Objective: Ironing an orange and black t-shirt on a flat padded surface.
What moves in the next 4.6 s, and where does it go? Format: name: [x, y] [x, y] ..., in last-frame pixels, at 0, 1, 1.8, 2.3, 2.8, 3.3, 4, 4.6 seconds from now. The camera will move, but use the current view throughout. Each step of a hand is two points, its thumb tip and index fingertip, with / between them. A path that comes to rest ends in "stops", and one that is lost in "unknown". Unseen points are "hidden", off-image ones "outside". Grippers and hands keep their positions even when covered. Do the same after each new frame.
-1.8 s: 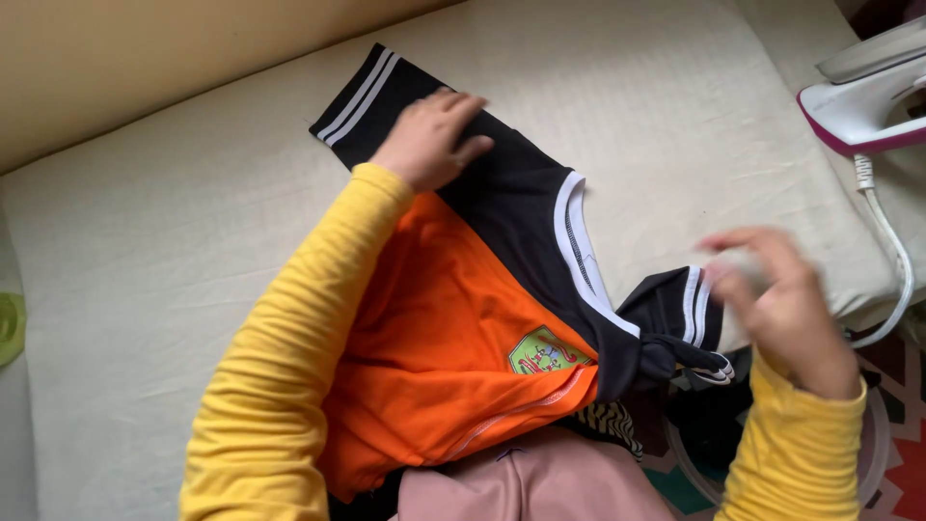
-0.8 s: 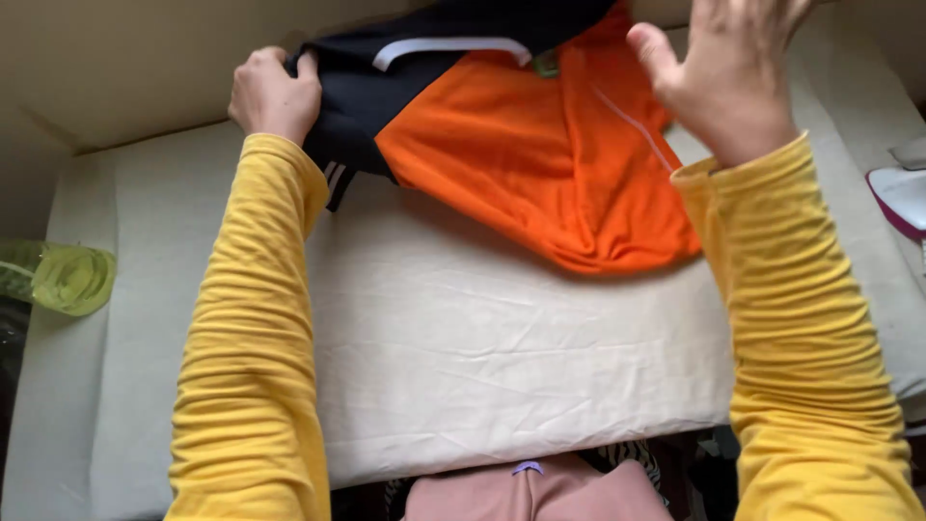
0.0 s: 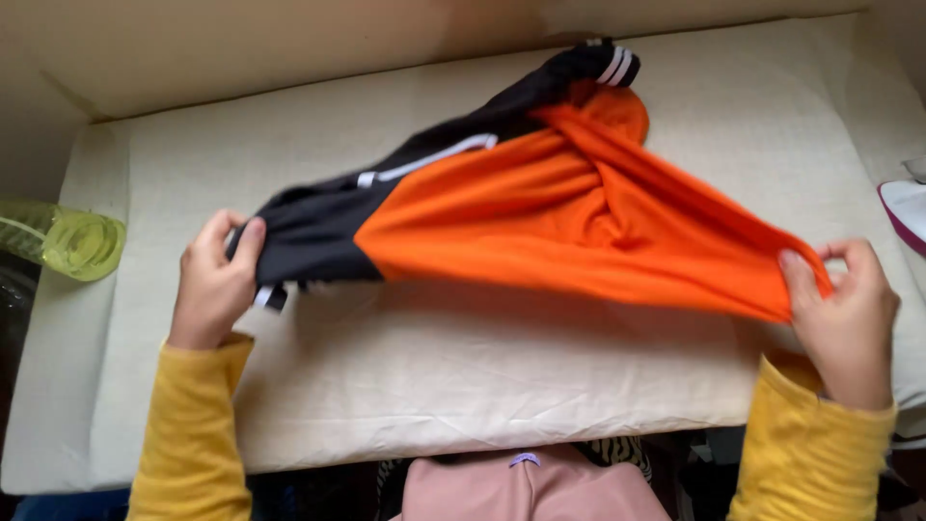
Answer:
orange and black t-shirt: [528, 203] [522, 310] [537, 270] [526, 259] [512, 259] [493, 264] [507, 271] [525, 268]
left hand: [257, 223]/[249, 246] [418, 137]/[417, 121] [366, 132]/[362, 139] [264, 138]/[268, 122] [301, 161]/[263, 157] [260, 198]/[256, 208] [256, 358]/[262, 350] [286, 486]/[234, 435]
right hand: [789, 258]/[818, 271] [640, 195]/[630, 175] [677, 113]/[660, 122] [711, 97]/[726, 61] [391, 99]/[408, 95] [331, 81]/[309, 27] [288, 224]/[263, 205] [612, 369]/[584, 322]

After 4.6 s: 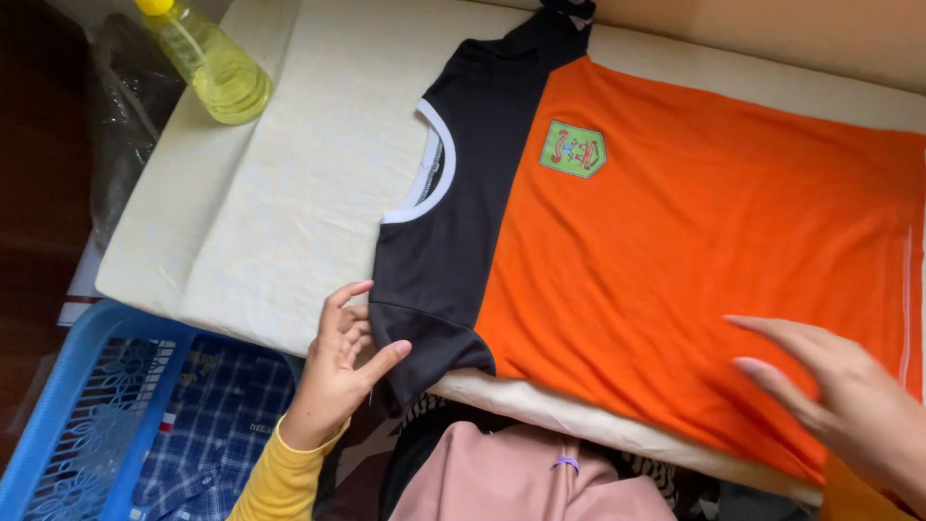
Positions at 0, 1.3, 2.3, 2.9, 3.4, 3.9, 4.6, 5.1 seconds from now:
orange and black t-shirt: [658, 253] [672, 264] [664, 258] [665, 242] [664, 241] [653, 236] [654, 233] [660, 242]
left hand: [404, 347]/[372, 283] [422, 213]/[397, 185] [432, 156]/[410, 167] [465, 120]/[448, 108] [439, 91]/[432, 95] [537, 11]/[488, 8] [530, 22]/[521, 3] [609, 83]/[612, 76]
right hand: [745, 375]/[728, 321] [909, 334]/outside [921, 333]/outside [905, 206]/outside [923, 195]/outside [921, 124]/outside [874, 66]/[887, 63] [619, 135]/[612, 102]

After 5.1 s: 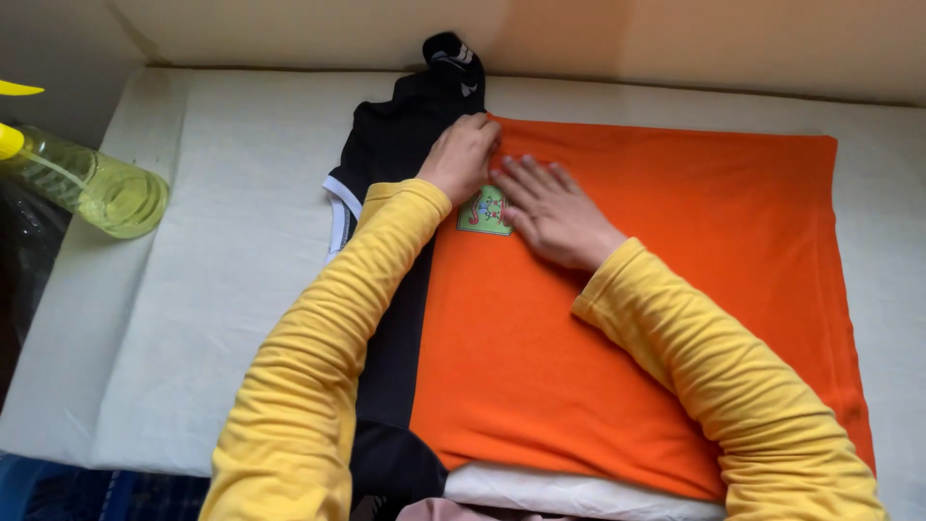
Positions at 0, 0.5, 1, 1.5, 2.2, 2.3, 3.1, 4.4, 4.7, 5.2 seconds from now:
orange and black t-shirt: [572, 304] [567, 305] [580, 302] [579, 296] [580, 312] [579, 316] [585, 309] [605, 339] [601, 315] [587, 315]
left hand: [491, 152]/[493, 145] [482, 153]/[494, 129] [501, 181]/[502, 134] [439, 161]/[420, 121] [514, 253]/[502, 199] [518, 259]/[501, 205] [578, 451]/[608, 380] [462, 505]/[463, 500] [476, 516]/[465, 513] [338, 432]/[299, 437]
right hand: [502, 213]/[492, 178] [497, 221]/[492, 179] [787, 175]/[820, 150] [617, 203]/[625, 163] [554, 232]/[575, 188] [552, 234]/[571, 191] [808, 425]/[834, 376] [871, 503]/[899, 509] outside/[574, 491] [448, 509]/[387, 497]

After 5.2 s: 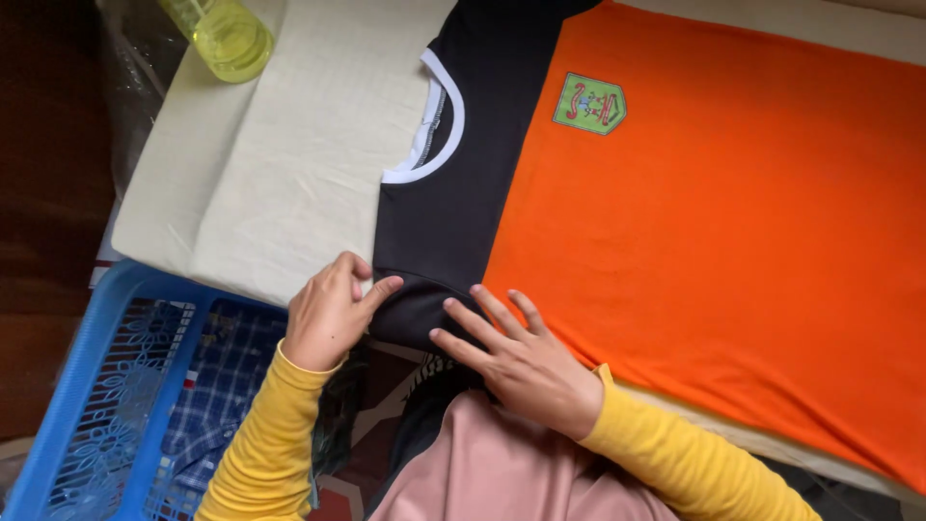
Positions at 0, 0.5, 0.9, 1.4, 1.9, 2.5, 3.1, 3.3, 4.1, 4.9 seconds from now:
orange and black t-shirt: [666, 210] [668, 196] [679, 194] [682, 195] [679, 207] [679, 207] [679, 207] [679, 207] [690, 211] [653, 205]
left hand: [398, 280]/[363, 280] [416, 146]/[379, 134] [458, 11]/[442, 9] [537, 11]/[521, 5] [595, 27]/[569, 13] [599, 34]/[573, 15] [604, 45]/[589, 24] [612, 171]/[618, 120] [564, 351]/[554, 343] [790, 436]/[870, 434]
right hand: [489, 361]/[437, 336] [451, 395]/[425, 384] [498, 370]/[461, 354] [653, 177]/[663, 115] [740, 64]/[763, 31] [626, 85]/[658, 42] outside [771, 223]/[832, 170] outside outside

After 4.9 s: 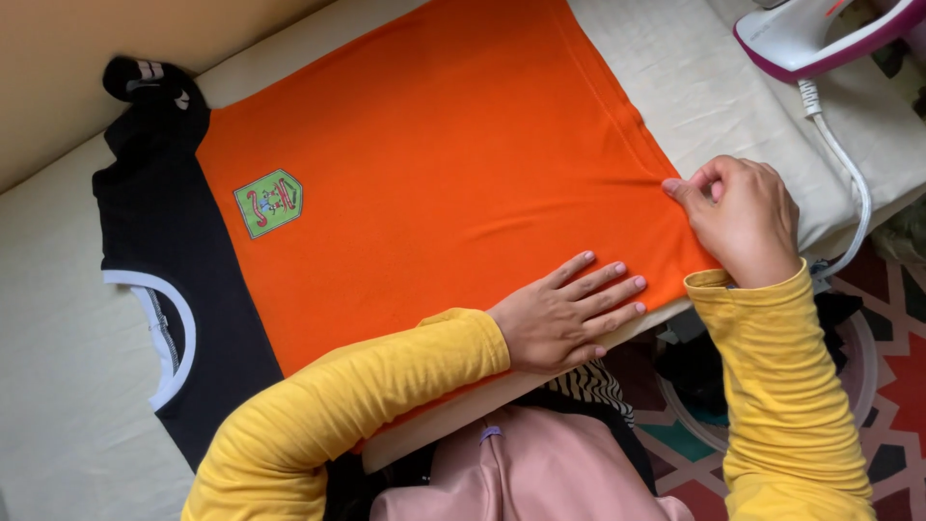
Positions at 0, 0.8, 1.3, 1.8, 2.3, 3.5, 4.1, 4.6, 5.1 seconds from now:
orange and black t-shirt: [412, 232] [412, 223] [412, 222] [410, 221] [406, 225] [396, 224] [389, 223] [391, 223] [399, 221]
left hand: [602, 352]/[643, 307] [632, 331]/[670, 296] [609, 291]/[641, 249] [631, 297]/[668, 243] [637, 298]/[672, 241] [634, 337]/[666, 283] [632, 340]/[662, 284] [637, 339]/[661, 299] [642, 345]/[663, 306]
right hand: [667, 182]/[694, 199] [643, 135]/[666, 151] [614, 96]/[636, 104] [596, 77]/[621, 91] [564, 49]/[591, 50] [538, 2]/outside [536, 3]/outside outside [507, 17]/outside

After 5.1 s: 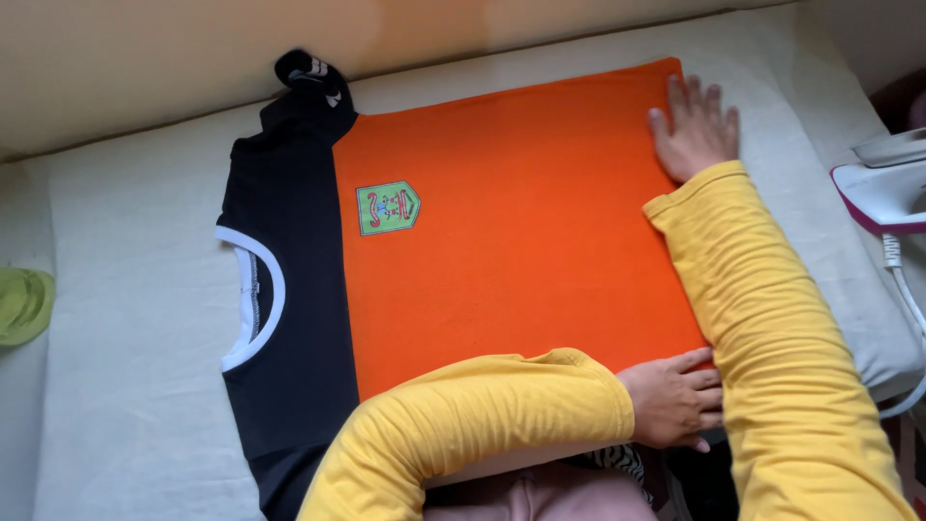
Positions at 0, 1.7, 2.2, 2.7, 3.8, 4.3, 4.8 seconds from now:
yellow-green spray bottle: [20, 304] outside [152, 418] [345, 296] [242, 424] outside [422, 386]
left hand: [712, 453]/[736, 417] outside [180, 369]/[171, 327] [371, 246]/[382, 222] [298, 380]/[317, 345] [181, 506]/[231, 434] [489, 414]/[506, 394]

